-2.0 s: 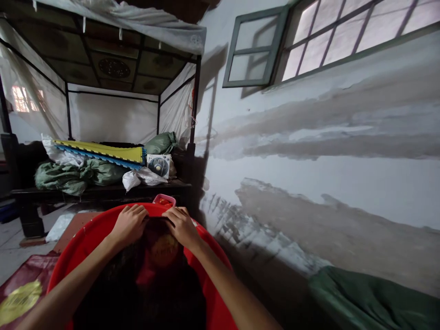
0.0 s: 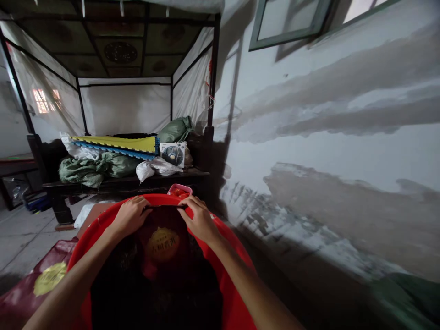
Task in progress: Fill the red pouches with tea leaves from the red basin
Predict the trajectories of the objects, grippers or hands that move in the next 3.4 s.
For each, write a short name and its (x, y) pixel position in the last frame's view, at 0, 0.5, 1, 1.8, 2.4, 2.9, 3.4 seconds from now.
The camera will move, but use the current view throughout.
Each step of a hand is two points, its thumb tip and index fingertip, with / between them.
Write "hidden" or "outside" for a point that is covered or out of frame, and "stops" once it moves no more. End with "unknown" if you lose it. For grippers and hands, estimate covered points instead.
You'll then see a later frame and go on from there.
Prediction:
dark red pouch with gold label: (164, 242) (162, 242) (163, 240) (169, 232) (168, 229) hidden hidden
right hand: (179, 206)/(178, 207) (177, 207)/(176, 209) (176, 209)/(175, 209) (180, 203)/(182, 202) (286, 199)/(263, 188) (290, 210)/(281, 194) (291, 209)/(276, 192)

